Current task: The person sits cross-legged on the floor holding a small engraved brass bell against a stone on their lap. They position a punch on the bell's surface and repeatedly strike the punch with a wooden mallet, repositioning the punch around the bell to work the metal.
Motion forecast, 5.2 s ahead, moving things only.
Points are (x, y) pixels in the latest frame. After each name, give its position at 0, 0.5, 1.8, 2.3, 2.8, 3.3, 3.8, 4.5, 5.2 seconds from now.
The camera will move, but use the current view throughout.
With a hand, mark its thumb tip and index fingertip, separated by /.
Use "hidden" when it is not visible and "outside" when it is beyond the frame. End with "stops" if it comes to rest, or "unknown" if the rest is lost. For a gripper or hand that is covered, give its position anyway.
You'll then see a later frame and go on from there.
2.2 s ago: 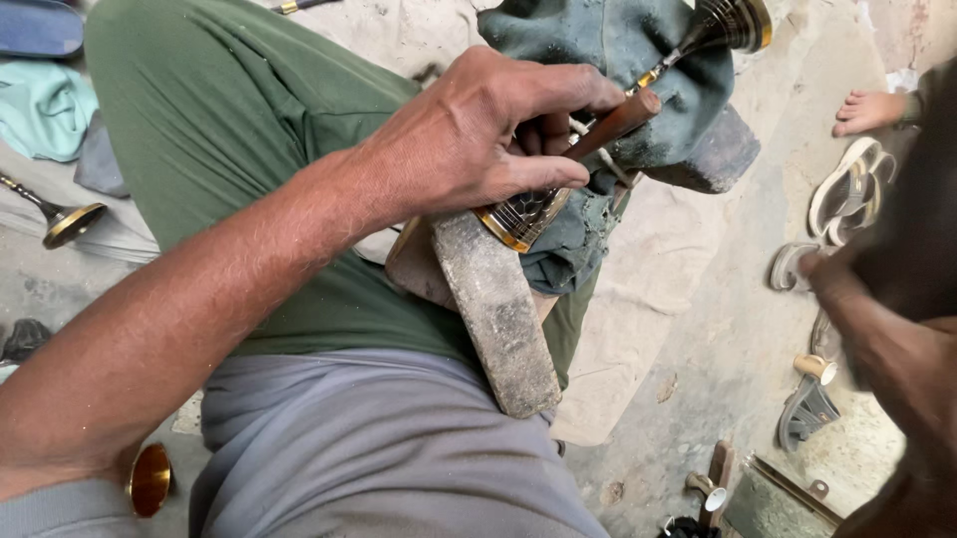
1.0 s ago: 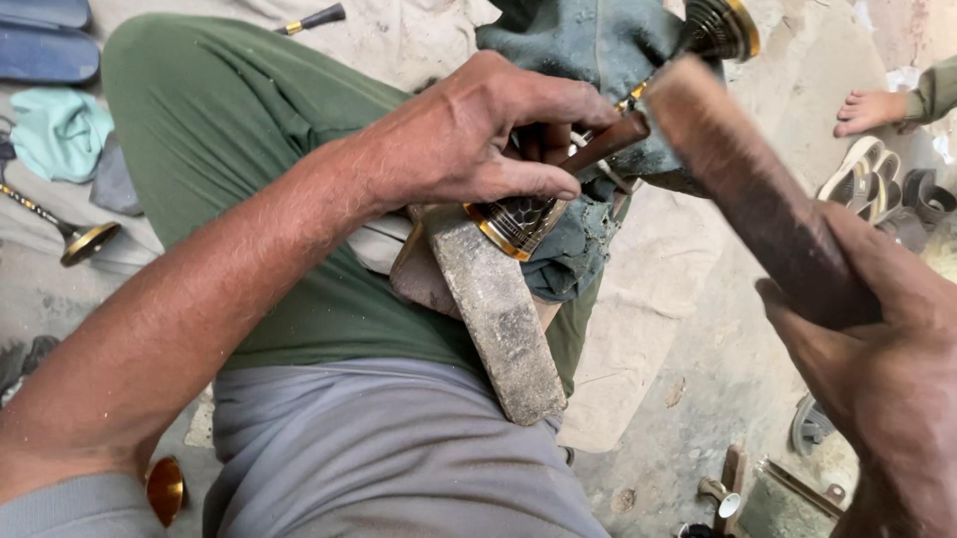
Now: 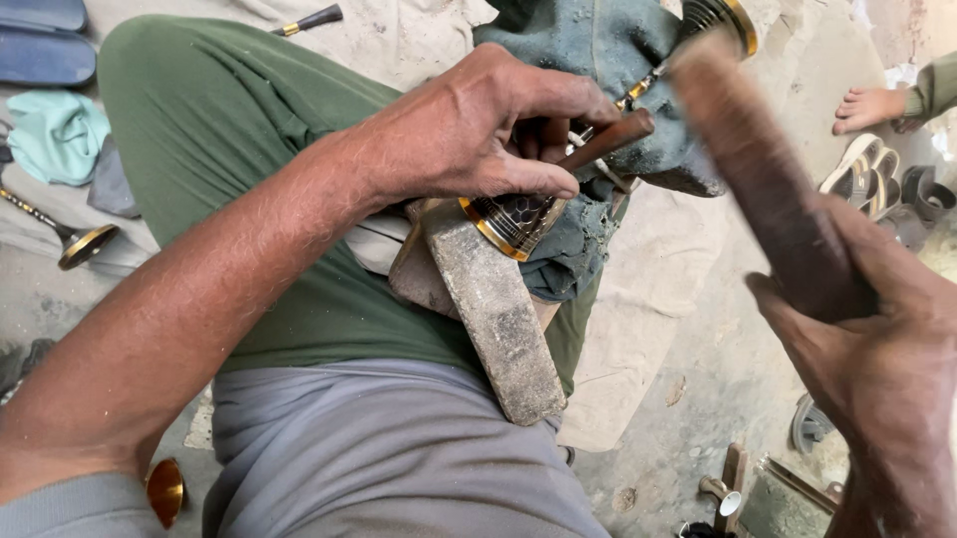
reddish-brown engraving punch: (603, 142) (579, 128) (564, 200) (565, 206) (568, 204) (570, 200) stops
dark wooden mallet stick: (770, 179) (729, 178) (724, 302) (723, 253) (684, 258) (711, 246) (657, 262) (673, 245) (748, 240)
left hand: (572, 191)/(633, 117) (569, 183)/(619, 103) (537, 234)/(593, 173) (529, 236)/(584, 178) (532, 235)/(588, 176) (535, 232)/(594, 173) (545, 235)/(601, 172) stops
right hand: (755, 296)/(797, 212) (717, 285)/(767, 225) (617, 334)/(654, 298) (642, 336)/(685, 305) (642, 333)/(676, 310) (653, 325)/(688, 293) (645, 332)/(684, 294) (657, 323)/(697, 286) (667, 319)/(704, 293)

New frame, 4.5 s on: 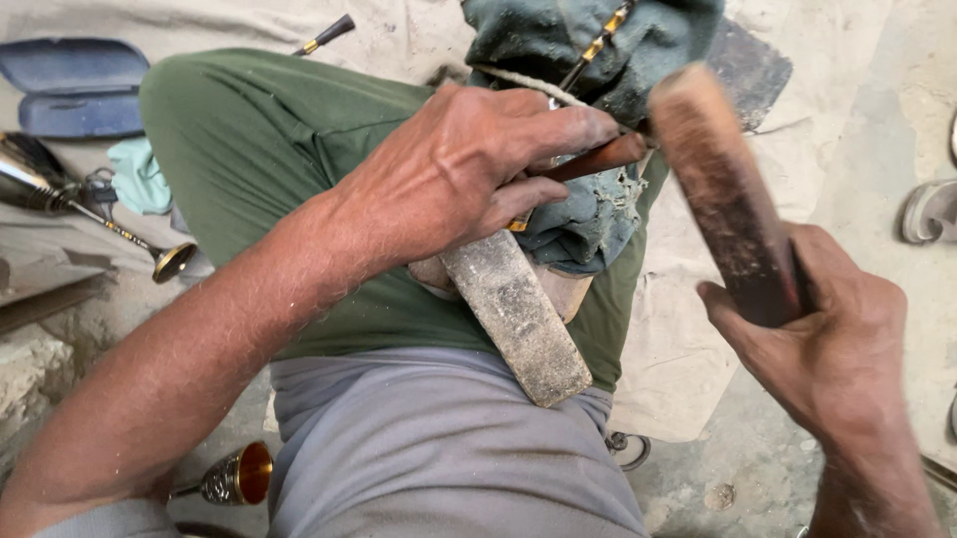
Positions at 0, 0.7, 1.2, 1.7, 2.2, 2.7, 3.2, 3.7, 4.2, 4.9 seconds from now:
reddish-brown engraving punch: (592, 161) (589, 165) (549, 126) (538, 119) (543, 133) (566, 117) (578, 131) (582, 134) (583, 136) (485, 49)
dark wooden mallet stick: (728, 202) (821, 182) (877, 230) (884, 274) outside outside (907, 139) (770, 171) (884, 132) (850, 241)
left hand: (561, 209)/(614, 130) (561, 203)/(608, 129) (552, 174)/(575, 106) (543, 172)/(550, 83) (550, 175)/(546, 95) (558, 171)/(581, 76) (561, 179)/(585, 94) (568, 177)/(599, 86) (564, 182)/(601, 98) (497, 124)/(488, 30)
right hand: (717, 293)/(763, 246) (725, 287)/(771, 253) (727, 287)/(761, 274) (794, 284)/(837, 221) (860, 257)/(900, 288) (859, 238)/(896, 235) (811, 262)/(835, 161) (797, 270)/(837, 172) (799, 272)/(859, 188) (710, 281)/(777, 231)

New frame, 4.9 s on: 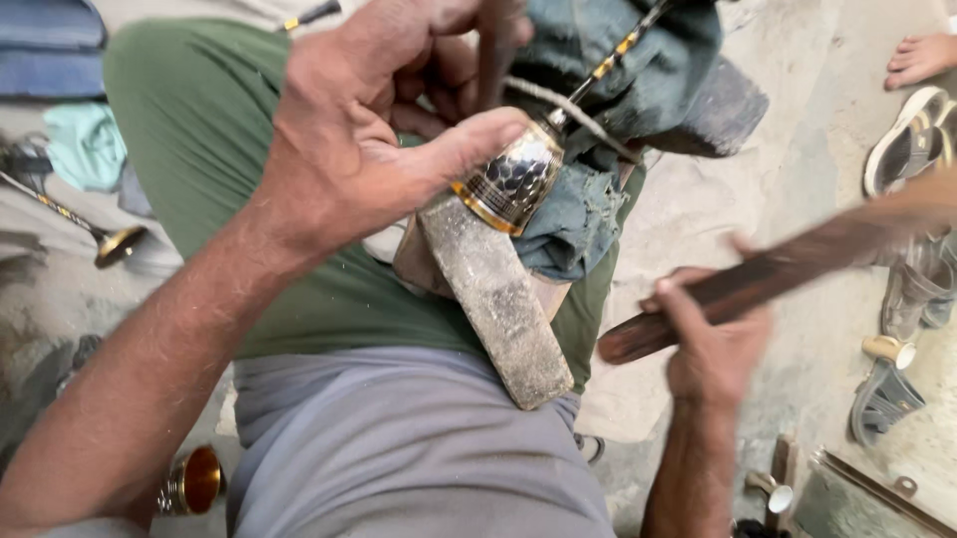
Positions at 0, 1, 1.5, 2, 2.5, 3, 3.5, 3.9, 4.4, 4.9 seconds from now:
reddish-brown engraving punch: (495, 52) (366, 113) (450, 113) (539, 150) (565, 163) (571, 180) (585, 178) (591, 188) (592, 186) (597, 181)
dark wooden mallet stick: (792, 262) (578, 316) (572, 291) (608, 293) (725, 280) (826, 326) (851, 250) (840, 245) (723, 259) (746, 241)
left hand: (500, 128)/(500, 34) (389, 126)/(408, 93) (458, 161)/(465, 96) (522, 194)/(542, 128) (540, 207)/(574, 130) (548, 223)/(603, 150) (561, 220)/(618, 145) (560, 223)/(613, 155) (560, 220)/(616, 155) (568, 220)/(625, 152)
right hand: (671, 292)/(729, 249) (656, 417)/(675, 394) (539, 329)/(592, 274) (585, 325)/(627, 282) (624, 328)/(671, 290) (713, 345)/(757, 309) (715, 316)/(733, 298) (723, 339)/(748, 303) (715, 348)/(750, 300) (718, 307)/(747, 298)

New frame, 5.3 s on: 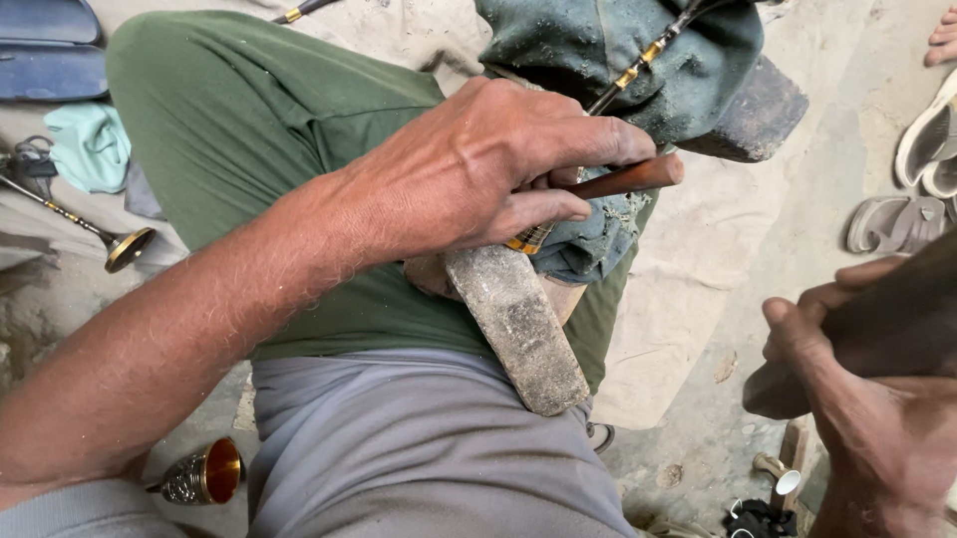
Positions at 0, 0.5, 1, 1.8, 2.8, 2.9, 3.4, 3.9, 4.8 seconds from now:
reddish-brown engraving punch: (618, 181) (609, 188) (610, 140) (630, 171) (632, 167) (637, 164) (636, 164) (638, 150) (632, 151)
dark wooden mallet stick: (882, 321) (902, 262) (871, 289) (891, 203) (853, 194) (893, 197) (830, 202) (893, 270) (794, 186)
left hand: (593, 217)/(642, 142) (593, 227)/(661, 167) (576, 197)/(632, 115) (594, 210)/(648, 151) (593, 200)/(629, 154) (596, 206)/(650, 143) (603, 199)/(637, 144) (602, 197)/(653, 131) (593, 205)/(640, 133)
right hand: (771, 313)/(794, 304) (766, 318)/(801, 318) (765, 332)/(812, 269) (783, 267)/(816, 240) (778, 277)/(808, 239) (776, 276)/(812, 237) (781, 267)/(808, 237) (783, 278)/(851, 231) (786, 259)/(808, 232)

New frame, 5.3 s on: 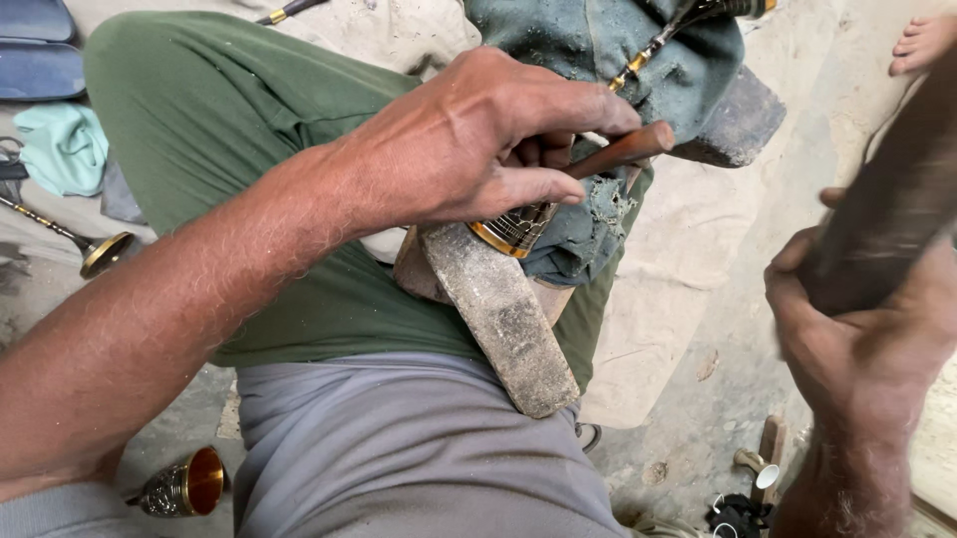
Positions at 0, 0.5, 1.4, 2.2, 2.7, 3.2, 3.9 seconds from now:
reddish-brown engraving punch: (613, 154) (616, 155) (610, 155) (612, 139) (616, 144) (597, 167) (591, 195)
dark wooden mallet stick: (890, 194) (762, 189) (834, 206) (822, 173) (864, 184) (871, 287) (890, 250)
left hand: (581, 199)/(638, 123) (583, 208)/(643, 130) (573, 208)/(635, 127) (576, 190)/(635, 109) (578, 192)/(641, 113) (565, 216)/(615, 142) (564, 226)/(612, 167)
right hand: (786, 269)/(840, 212) (779, 258)/(797, 220) (782, 260)/(834, 216) (783, 288)/(829, 225) (815, 237)/(808, 241) (746, 336)/(795, 272) (755, 332)/(793, 290)

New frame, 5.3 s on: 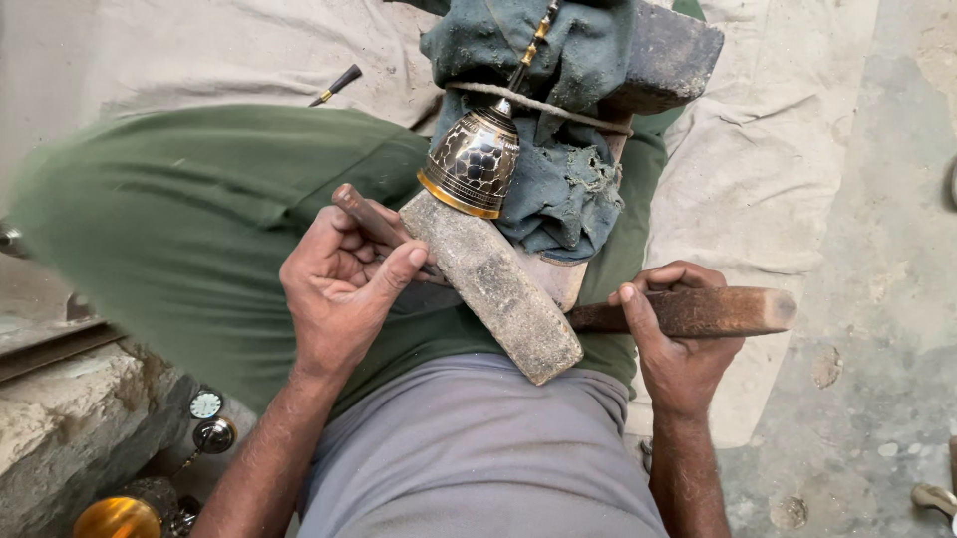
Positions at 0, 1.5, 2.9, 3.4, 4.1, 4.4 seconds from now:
reddish-brown engraving punch: (380, 227) (409, 144) (598, 134) (601, 134) (625, 146) (635, 155)
dark wooden mallet stick: (695, 312) (718, 328) (821, 146) (884, 153) (944, 191) (824, 214)
left hand: (417, 249)/(395, 220) (446, 180)/(425, 144) (583, 170)/(609, 104) (589, 176)/(601, 110) (586, 196)/(641, 108) (593, 209)/(649, 126)
right hand: (629, 289)/(661, 273) (604, 322)/(627, 309) (770, 244)/(787, 228) (778, 262)/(802, 240) (791, 273)/(807, 257) (783, 276)/(801, 265)

